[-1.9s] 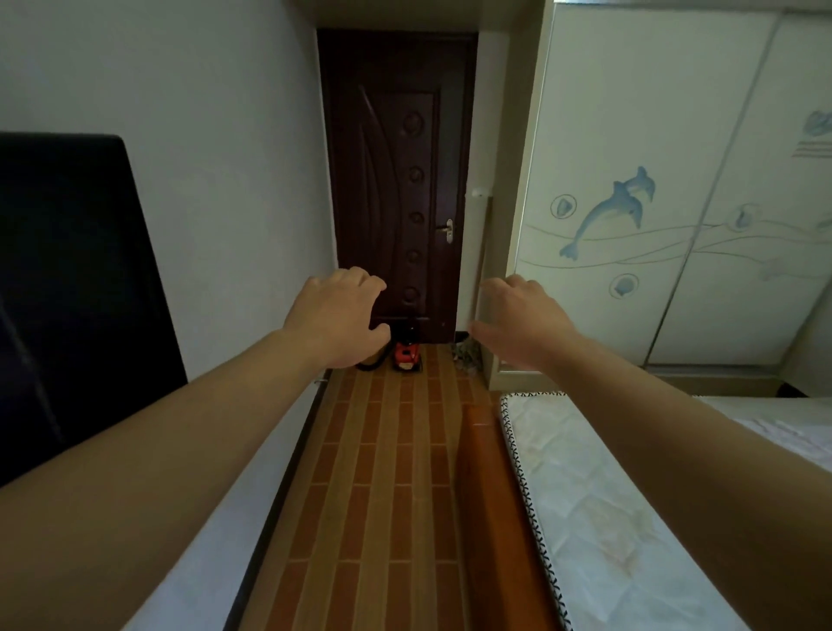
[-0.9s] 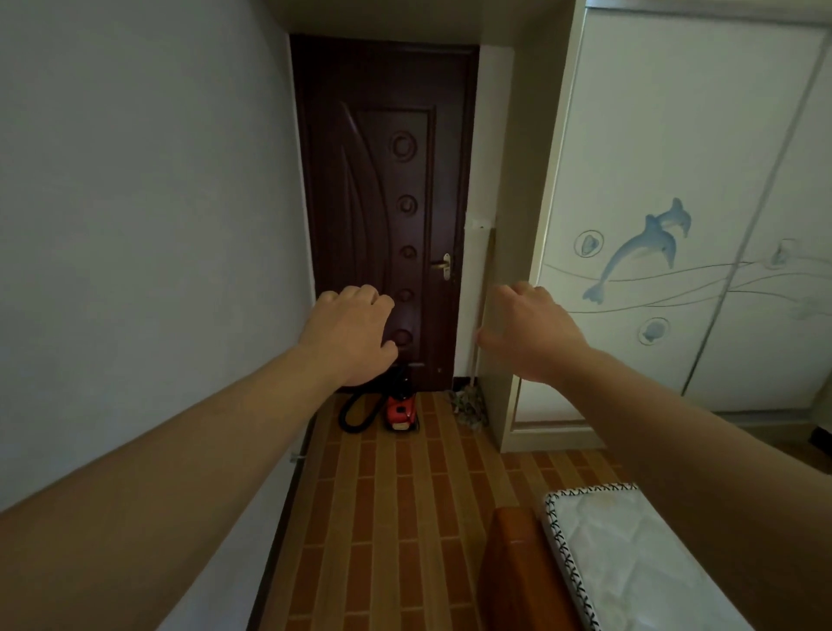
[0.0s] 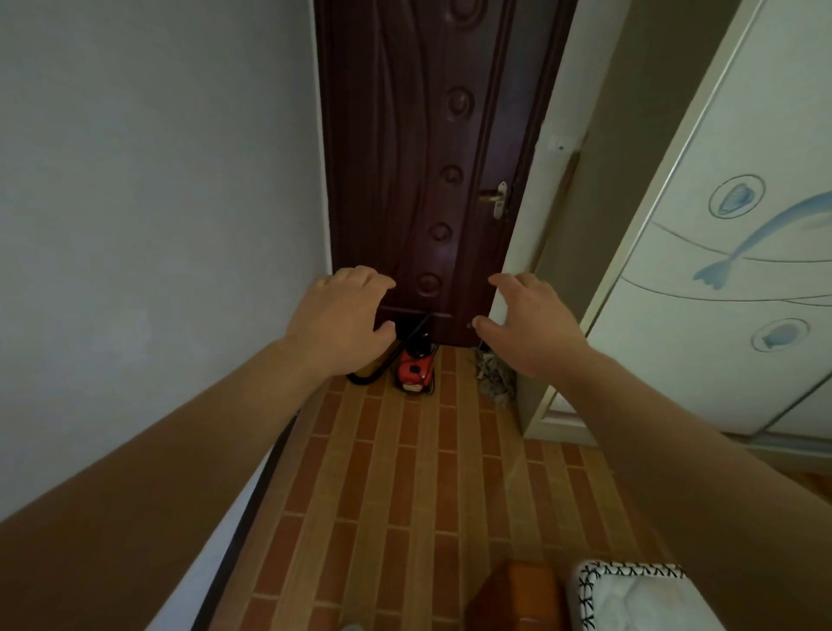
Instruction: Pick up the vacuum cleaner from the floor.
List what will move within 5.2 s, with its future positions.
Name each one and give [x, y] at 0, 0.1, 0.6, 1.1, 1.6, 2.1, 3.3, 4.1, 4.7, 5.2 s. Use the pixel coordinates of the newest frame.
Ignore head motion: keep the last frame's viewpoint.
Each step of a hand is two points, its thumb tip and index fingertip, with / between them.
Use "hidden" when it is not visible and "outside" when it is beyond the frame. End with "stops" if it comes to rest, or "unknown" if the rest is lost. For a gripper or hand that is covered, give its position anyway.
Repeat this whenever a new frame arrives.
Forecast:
left hand: [393, 320]/[390, 278] [387, 303]/[384, 265] [395, 279]/[395, 256] [422, 232]/[420, 216] [399, 225]/[398, 214] [402, 247]/[399, 243] [400, 337]/[396, 335] [403, 351]/[404, 343] [406, 352]/[410, 347] [414, 349]/[415, 352]
right hand: [477, 312]/[492, 273] [464, 296]/[480, 260] [450, 267]/[461, 249] [461, 226]/[470, 212] [434, 220]/[441, 213] [443, 245]/[448, 241] [426, 336]/[437, 341] [417, 343]/[421, 348] stops

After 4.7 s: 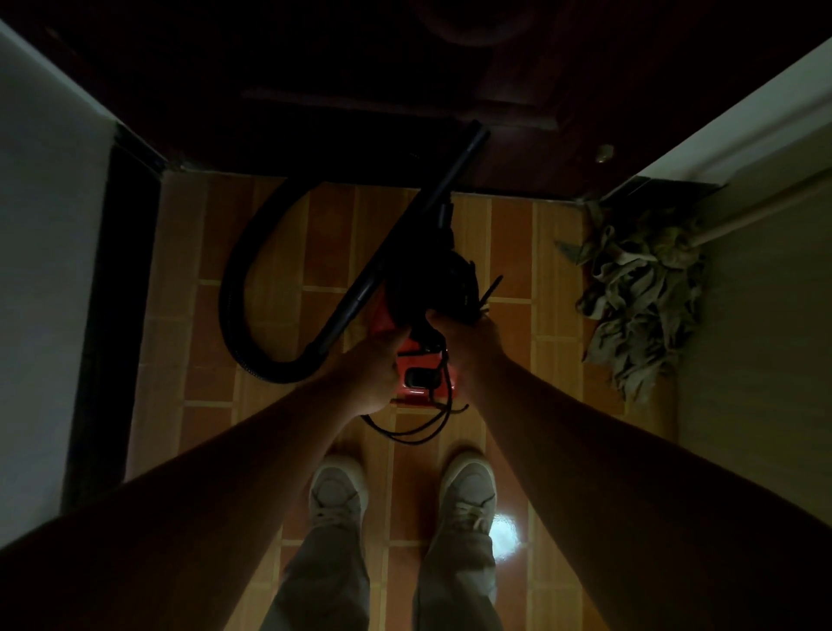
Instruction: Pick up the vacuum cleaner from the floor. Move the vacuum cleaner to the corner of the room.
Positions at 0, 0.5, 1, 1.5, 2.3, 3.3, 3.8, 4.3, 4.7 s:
red and black vacuum cleaner: [424, 325] [426, 320] [426, 306] [417, 324] [422, 322] outside hidden hidden hidden
left hand: [396, 359]/[412, 316] [430, 355]/[434, 356] [433, 344]/[431, 334] [374, 299]/[367, 270] [383, 275]/[376, 273] unknown
right hand: [421, 307]/[442, 302] [437, 306]/[442, 306] [423, 305]/[434, 300] stops

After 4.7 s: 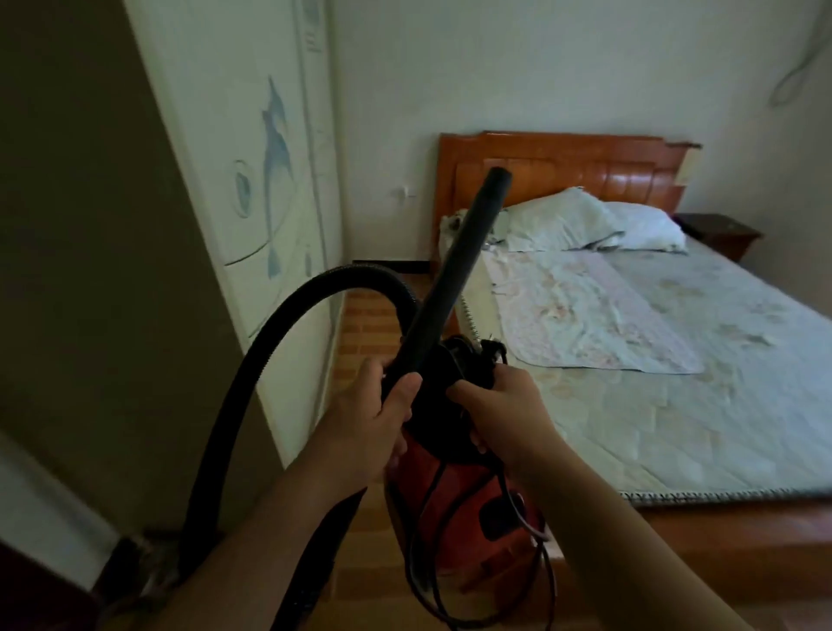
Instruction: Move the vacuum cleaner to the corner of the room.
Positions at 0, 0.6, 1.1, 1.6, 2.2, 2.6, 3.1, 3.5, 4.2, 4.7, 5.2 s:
red and black vacuum cleaner: [451, 468] [605, 488] outside outside outside outside outside outside outside outside outside
black power plug with cord: [493, 351] [719, 420] outside outside outside outside outside outside outside outside outside
left hand: [414, 373]/[411, 367] [613, 384]/[607, 379] outside outside outside outside outside outside outside outside outside
right hand: [454, 391]/[464, 402] [644, 421]/[647, 433] outside outside outside outside outside outside outside outside outside

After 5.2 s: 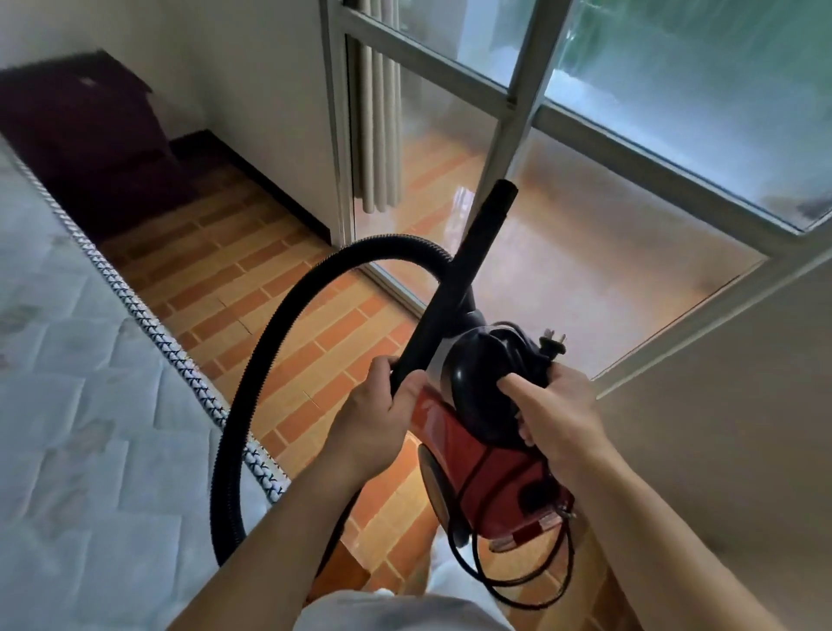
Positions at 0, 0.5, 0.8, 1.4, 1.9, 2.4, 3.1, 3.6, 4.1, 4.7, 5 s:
red and black vacuum cleaner: [487, 440] [475, 272] [411, 237] [281, 160] [249, 108] [192, 86] [209, 77] [224, 98] [204, 115] [184, 167] [191, 186]
black power plug with cord: [550, 347] [495, 210] [422, 174] [302, 116] [262, 76] [215, 60] [240, 74] [255, 104] [230, 132] [191, 192] [182, 210]
left hand: [418, 368]/[411, 370] [406, 239]/[402, 248] [332, 217]/[332, 236] [187, 133]/[193, 155] [174, 81]/[180, 98] [131, 58]/[135, 74] [175, 37]/[175, 57] [214, 68]/[207, 71] [214, 88]/[209, 93] [222, 128]/[232, 143] [225, 162]/[232, 168]
right hand: [505, 381]/[509, 381] [474, 244]/[473, 242] [408, 207]/[412, 206] [289, 143]/[294, 149] [249, 98]/[252, 100] [198, 77]/[205, 80] [217, 81]/[221, 87] [230, 104]/[234, 109] [218, 128]/[215, 131] [200, 177]/[196, 188] [197, 197]/[194, 204]

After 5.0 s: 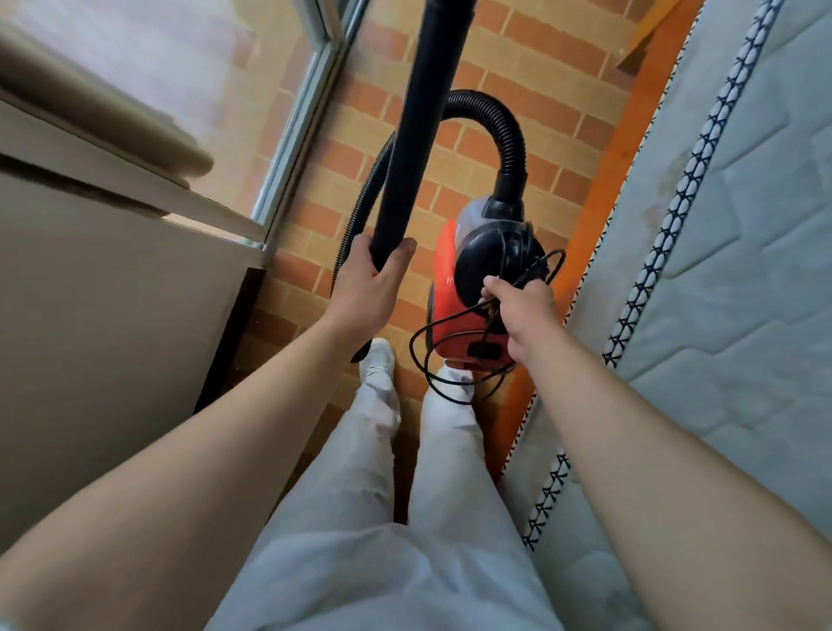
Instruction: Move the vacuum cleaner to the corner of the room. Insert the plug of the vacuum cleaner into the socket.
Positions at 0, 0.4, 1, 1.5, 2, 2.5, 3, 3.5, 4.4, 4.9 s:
red and black vacuum cleaner: [481, 289] [461, 319] [452, 318] [449, 319] [445, 318] [444, 323] stops
black power plug with cord: [534, 271] [497, 316] [480, 322] [473, 325] [470, 317] [479, 331] [479, 326] [481, 323] [500, 351] [511, 366]
left hand: [407, 240]/[391, 247] [407, 284]/[394, 284] [416, 297]/[404, 293] [419, 301]/[407, 297] [430, 293]/[417, 293] [436, 296]/[426, 287] [436, 291]/[425, 284] [431, 290]/[424, 278] [448, 344]/[457, 334] [477, 385]/[481, 379]
right hand: [483, 278]/[485, 288] [453, 318]/[459, 319] [446, 327]/[447, 326] [446, 331]/[444, 326] [444, 321]/[445, 320] [459, 330]/[460, 326] [459, 326]/[460, 324] [458, 322]/[459, 321] [475, 348]/[476, 349] [493, 367]/[492, 365]

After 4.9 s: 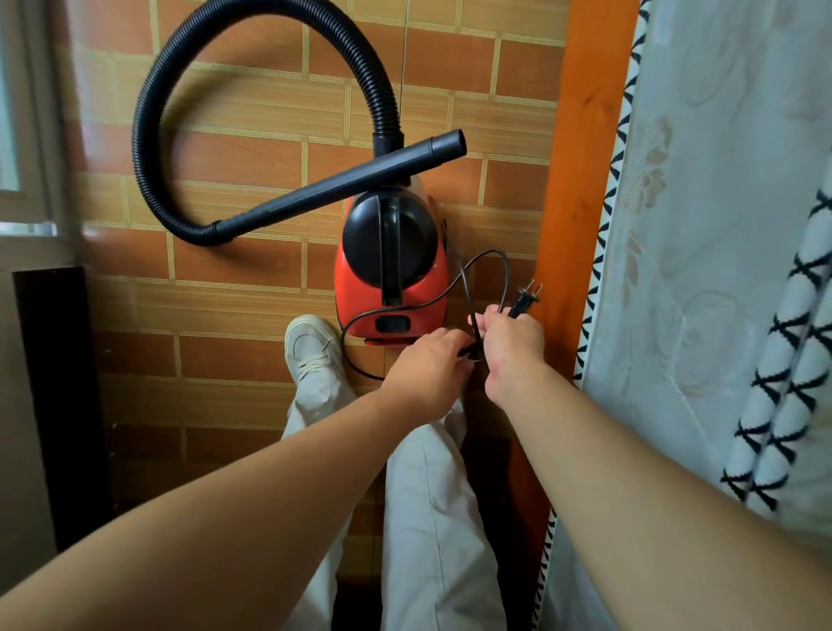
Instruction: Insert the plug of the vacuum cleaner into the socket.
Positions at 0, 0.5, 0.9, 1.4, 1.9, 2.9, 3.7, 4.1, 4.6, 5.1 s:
black power plug with cord: [523, 302] [550, 346] [702, 458] hidden hidden hidden hidden hidden hidden hidden
left hand: [467, 357]/[473, 342] [480, 403]/[481, 377] [535, 558]/[543, 522] unknown
right hand: [487, 315]/[485, 311] [519, 356]/[516, 340] [628, 475]/[594, 439] unknown

